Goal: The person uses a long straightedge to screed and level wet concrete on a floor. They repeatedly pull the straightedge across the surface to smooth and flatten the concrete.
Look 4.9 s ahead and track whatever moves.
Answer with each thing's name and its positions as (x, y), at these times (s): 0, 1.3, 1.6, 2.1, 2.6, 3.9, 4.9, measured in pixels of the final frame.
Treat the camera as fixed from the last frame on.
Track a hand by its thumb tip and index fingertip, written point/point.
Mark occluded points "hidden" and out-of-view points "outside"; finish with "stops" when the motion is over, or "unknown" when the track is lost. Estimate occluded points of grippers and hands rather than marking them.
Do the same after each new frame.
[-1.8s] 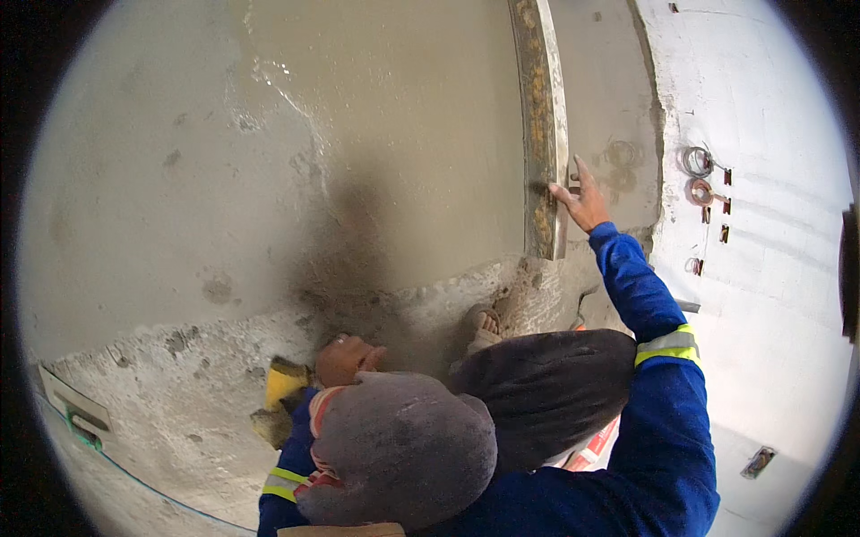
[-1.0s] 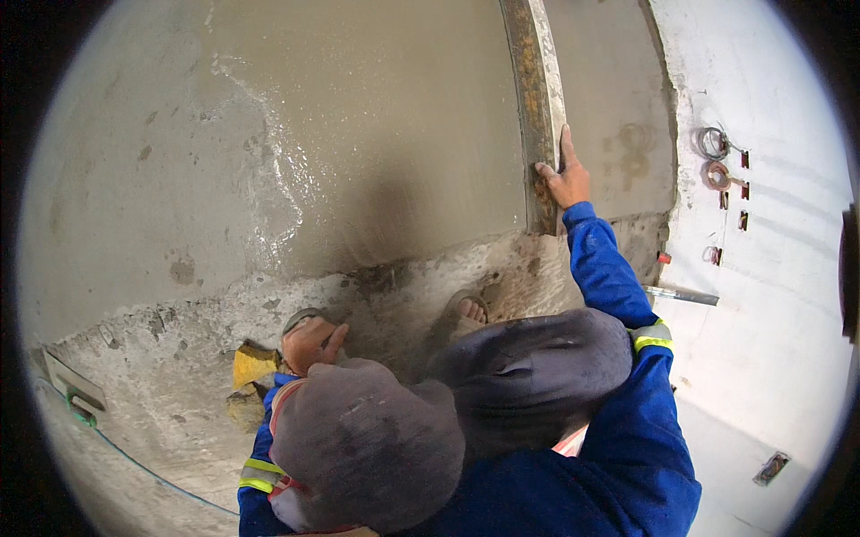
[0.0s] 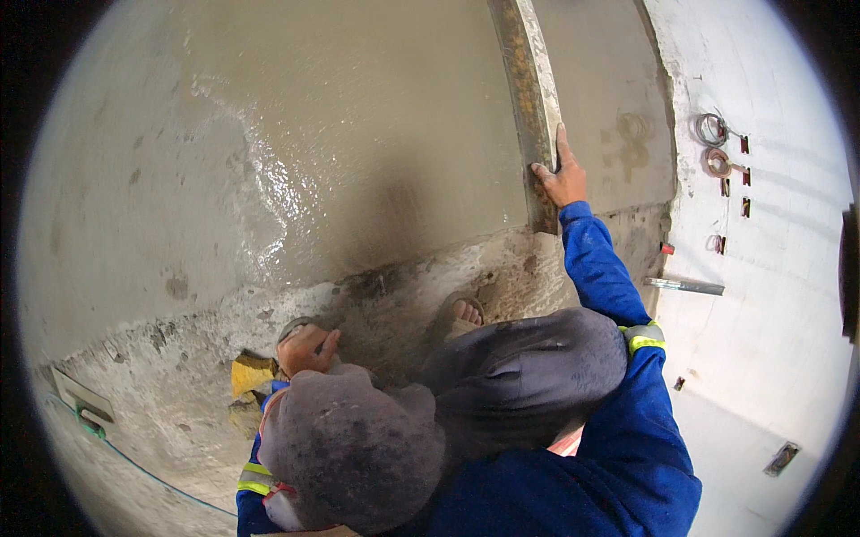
long metal straightedge: (535, 110) (513, 17) (518, 30) (518, 42) (517, 63) (532, 103) (530, 111)
right hand: (535, 167)/(564, 123) (528, 156)/(559, 115) (533, 177)/(563, 137) (528, 164)/(557, 124) (525, 175)/(554, 132) (533, 182)/(559, 140) (526, 177)/(551, 134)

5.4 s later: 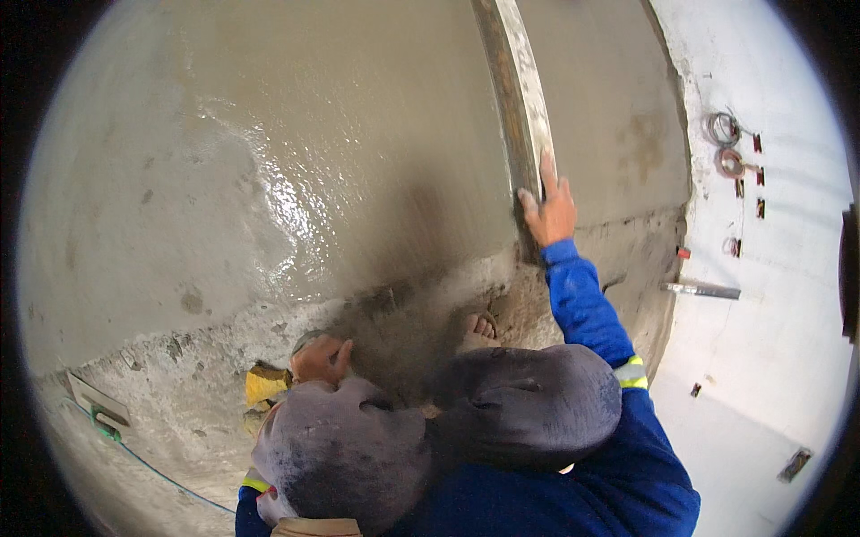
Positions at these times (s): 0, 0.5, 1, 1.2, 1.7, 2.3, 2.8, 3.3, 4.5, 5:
long metal straightedge: (525, 121) (519, 91) (513, 110) (516, 114) (501, 108) (493, 71) (473, 20) (464, 28) (441, 23) (441, 22)
left hand: (348, 344)/(337, 349) (351, 343)/(342, 347) (351, 344)/(340, 348) (354, 343)/(344, 346) (351, 342)/(341, 346) (357, 343)/(347, 345) (355, 340)/(344, 340) (357, 346)/(347, 347) (350, 334)/(343, 334) (352, 328)/(344, 327)
right hand: (525, 195)/(550, 151) (520, 189)/(545, 143) (515, 186)/(538, 139) (514, 189)/(540, 143) (501, 183)/(524, 134) (494, 186)/(517, 132) (486, 183)/(509, 129) (480, 168)/(500, 115) (465, 186)/(480, 130) (460, 166)/(476, 110)

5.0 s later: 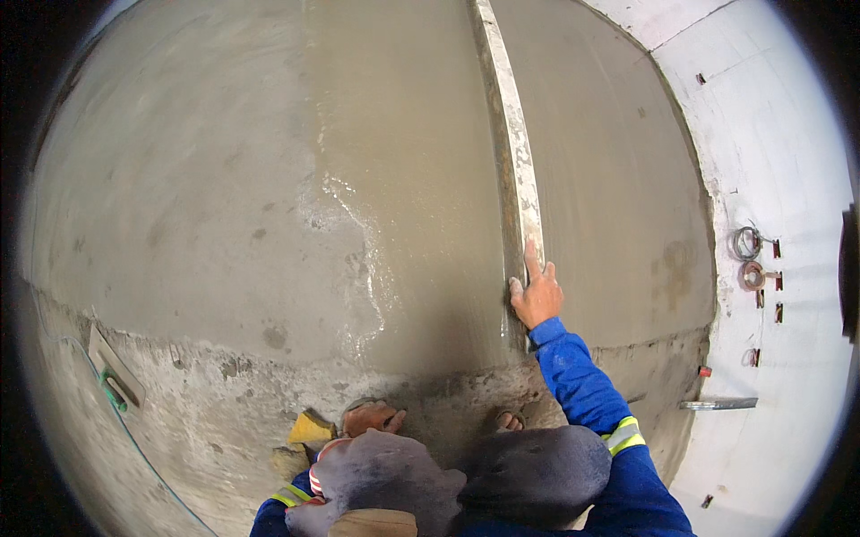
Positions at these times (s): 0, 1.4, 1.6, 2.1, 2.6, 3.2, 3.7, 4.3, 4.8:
long metal straightedge: (519, 166) (496, 154) (494, 148) (482, 143) (479, 128) (475, 139) (465, 138) (458, 138) (452, 139)
left hand: (400, 405)/(391, 404) (399, 405)/(392, 402) (401, 405)/(393, 402) (412, 422)/(405, 417) (533, 241)/(524, 223) (529, 223)/(509, 214) (516, 215)/(495, 208) (508, 213)/(490, 206) (503, 225)/(486, 217)
right hand: (516, 288)/(536, 245) (498, 286)/(514, 239) (498, 273)/(514, 224) (495, 286)/(509, 236) (498, 318)/(526, 263) (490, 321)/(511, 266) (480, 316)/(494, 259) (474, 318)/(486, 260) (470, 327)/(479, 271)

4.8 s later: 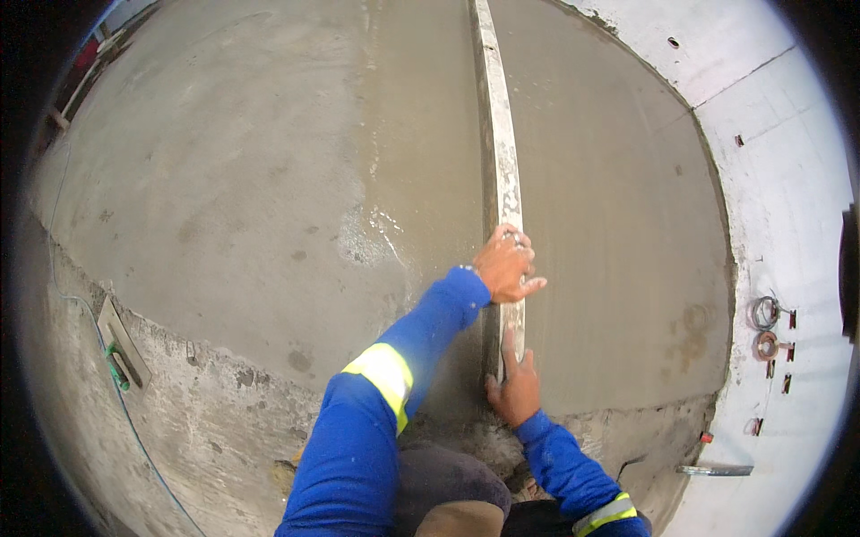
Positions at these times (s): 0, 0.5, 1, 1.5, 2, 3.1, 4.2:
long metal straightedge: (504, 191) (497, 192) (489, 188) (481, 186) (477, 185) (460, 186) (433, 176)
left hand: (541, 283)/(525, 273) (534, 276)/(519, 266) (527, 278)/(512, 268) (519, 270)/(506, 260) (514, 274)/(501, 265) (499, 271)/(487, 262) (479, 259)/(471, 250)
right hand: (494, 378)/(512, 327) (488, 375)/(506, 321) (484, 377)/(499, 323) (478, 370)/(492, 316) (473, 377)/(489, 321) (462, 378)/(475, 321) (453, 369)/(460, 312)

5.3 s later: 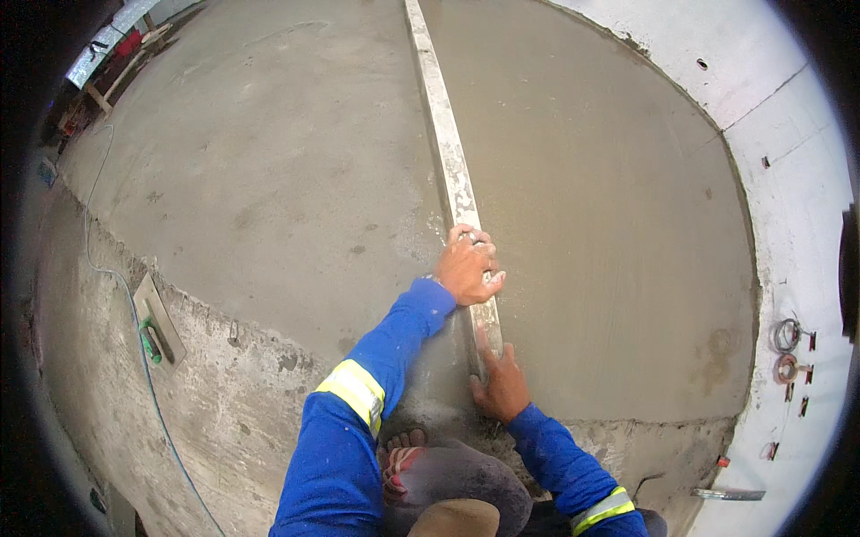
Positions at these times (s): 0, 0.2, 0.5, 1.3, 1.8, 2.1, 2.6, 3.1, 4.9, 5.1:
long metal straightedge: (456, 188) (446, 182) (435, 177) (407, 182) (382, 187) (391, 186) (457, 192) (462, 201) (403, 199) (421, 189)
left hand: (499, 278)/(491, 269) (491, 259)/(482, 251) (488, 260)/(479, 251) (492, 288)/(479, 279) (476, 275)/(464, 260) (460, 266)/(454, 255) (491, 252)/(485, 241) (492, 248)/(488, 237) (445, 235)/(376, 217) (455, 237)/(396, 210)
right hand: (476, 378)/(483, 323) (473, 368)/(478, 311) (473, 368)/(473, 310) (490, 393)/(484, 341) (527, 412)/(521, 359) (517, 419)/(522, 369) (486, 397)/(505, 355) (482, 389)/(500, 350) (518, 418)/(521, 365) (494, 433)/(510, 370)

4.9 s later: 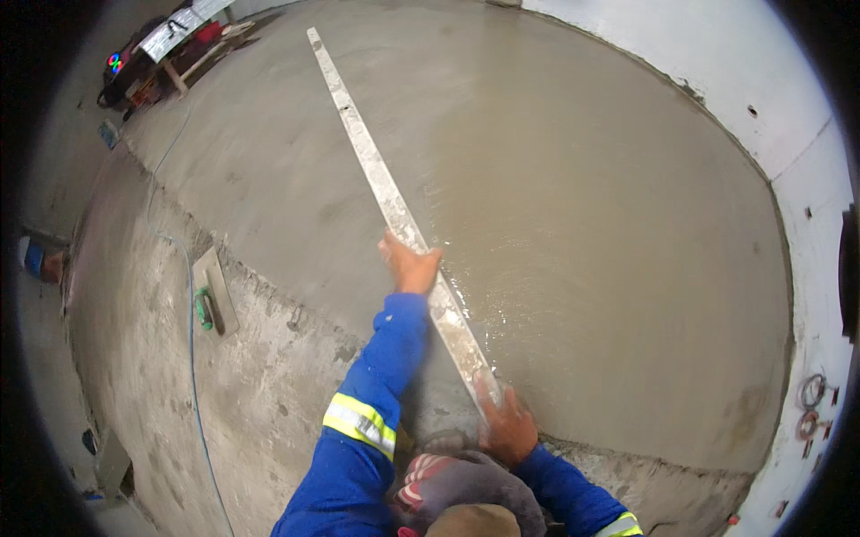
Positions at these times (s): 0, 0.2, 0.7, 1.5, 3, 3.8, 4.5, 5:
long metal straightedge: (398, 217) (414, 211) (469, 205) (463, 219) (432, 202) (402, 240) (403, 258) (416, 259)
left hand: (437, 252)/(383, 231) (447, 255)/(400, 227) (482, 234)/(453, 194) (466, 247)/(444, 222) (429, 225)/(407, 196) (428, 212)/(399, 194) (428, 230)/(409, 189) (441, 226)/(425, 186)
right hand: (471, 428)/(480, 378) (441, 434)/(472, 381) (429, 393)/(450, 352) (579, 457)/(605, 413) (580, 501)/(596, 457) (577, 502)/(591, 457) (575, 498)/(587, 453) (574, 496)/(586, 450)

